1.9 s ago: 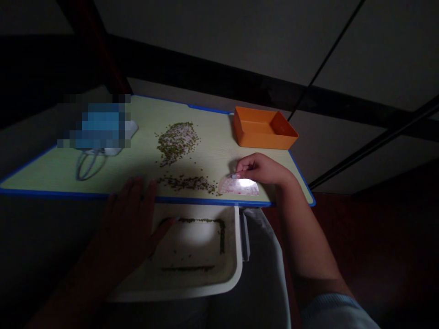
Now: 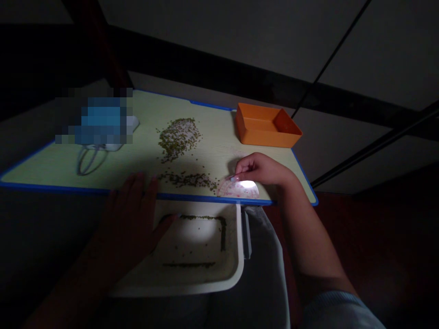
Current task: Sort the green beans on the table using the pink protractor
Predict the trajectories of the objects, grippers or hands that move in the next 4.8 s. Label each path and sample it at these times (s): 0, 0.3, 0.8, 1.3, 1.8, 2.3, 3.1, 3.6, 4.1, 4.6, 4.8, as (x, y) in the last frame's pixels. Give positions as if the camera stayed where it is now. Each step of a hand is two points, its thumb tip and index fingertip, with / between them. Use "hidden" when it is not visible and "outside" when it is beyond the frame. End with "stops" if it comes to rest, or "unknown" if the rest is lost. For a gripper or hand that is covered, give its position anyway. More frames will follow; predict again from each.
pink transparent protractor: (238, 187) (238, 187) (238, 187) (242, 173) (241, 176) (242, 176) (246, 183) (245, 179) (245, 177) (249, 178) (247, 181)
right hand: (232, 183)/(240, 183) (233, 182)/(239, 182) (232, 180)/(239, 181) (240, 164)/(246, 169) (238, 166)/(245, 171) (238, 167)/(245, 172) (240, 175)/(245, 176) (239, 171)/(246, 174) (241, 169)/(246, 172) (245, 168)/(249, 171) (243, 172)/(248, 174)

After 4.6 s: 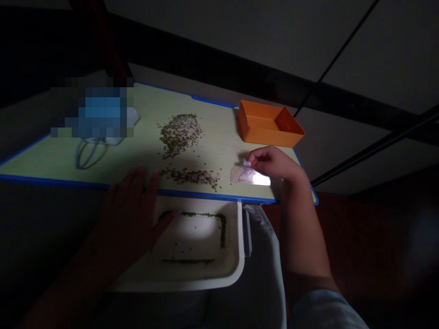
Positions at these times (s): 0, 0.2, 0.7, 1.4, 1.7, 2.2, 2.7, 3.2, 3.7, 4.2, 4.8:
pink transparent protractor: (250, 176) (248, 179) (246, 183) (243, 181) (240, 181) (241, 182) (240, 186) (237, 184) stops
right hand: (247, 167)/(250, 169) (245, 170)/(250, 173) (240, 177)/(246, 178) (238, 173)/(246, 176) (236, 173)/(243, 176) (237, 174)/(243, 177) (235, 180)/(241, 180) (233, 177)/(240, 178) stops

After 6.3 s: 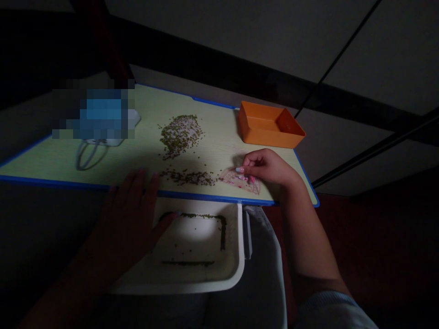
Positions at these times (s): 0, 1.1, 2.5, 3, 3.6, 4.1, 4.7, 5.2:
right hand: (238, 172)/(247, 176) (243, 171)/(251, 176) (239, 166)/(247, 171) (237, 167)/(245, 172) (233, 163)/(239, 169) (235, 165)/(236, 170) (234, 167)/(237, 172) (234, 173)/(240, 176)

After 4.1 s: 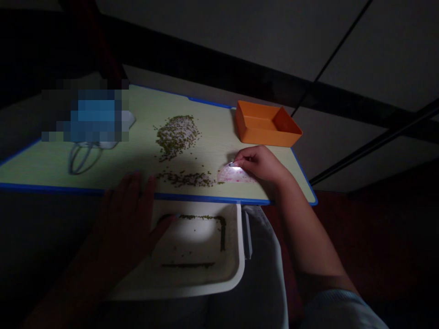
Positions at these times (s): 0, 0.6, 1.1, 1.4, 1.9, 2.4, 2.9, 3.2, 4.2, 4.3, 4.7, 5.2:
pink transparent protractor: (237, 174) (237, 176) (237, 182) (238, 185) (239, 188) (239, 188) (238, 183) (238, 183) (236, 188) (235, 187) (236, 181) (235, 179)
right hand: (233, 165)/(234, 170) (232, 168)/(235, 172) (233, 173)/(238, 176) (234, 177)/(239, 179) (235, 180)/(242, 183) (235, 181)/(242, 183) (233, 174)/(241, 177) (232, 175)/(239, 178) (233, 179)/(240, 181) (231, 180)/(240, 181) (231, 173)/(243, 176) (233, 170)/(243, 174)

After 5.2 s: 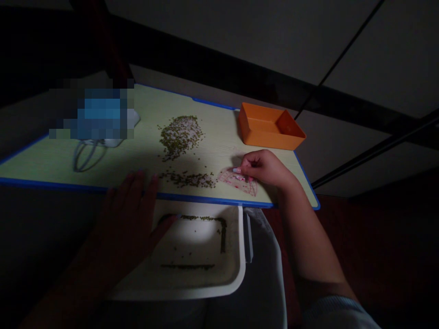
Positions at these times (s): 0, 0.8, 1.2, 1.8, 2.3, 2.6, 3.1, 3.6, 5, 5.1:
pink transparent protractor: (238, 181) (240, 180) (241, 175) (249, 156) (226, 156) (218, 165) (228, 175) (238, 178) (247, 189) (247, 189)
right hand: (236, 172)/(246, 176) (238, 169)/(248, 174) (240, 165)/(250, 170) (255, 149)/(255, 152) (229, 148)/(233, 151) (218, 157)/(223, 159) (223, 166)/(229, 168) (235, 168)/(242, 172) (240, 179)/(245, 182) (240, 180)/(246, 182)

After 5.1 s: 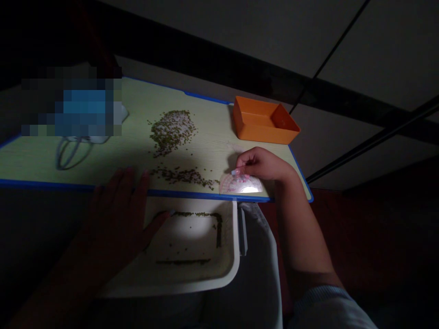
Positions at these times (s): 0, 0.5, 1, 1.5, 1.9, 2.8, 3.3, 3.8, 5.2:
pink transparent protractor: (241, 184) (235, 180) (232, 182) (233, 183) (232, 181) (230, 184) (233, 183) (245, 176) (238, 176)
right hand: (233, 175)/(240, 177) (228, 172)/(237, 174) (225, 173)/(236, 175) (225, 174)/(235, 176) (225, 172)/(236, 175) (223, 175)/(234, 176) (227, 174)/(236, 176) (239, 166)/(249, 170) (231, 166)/(238, 168)

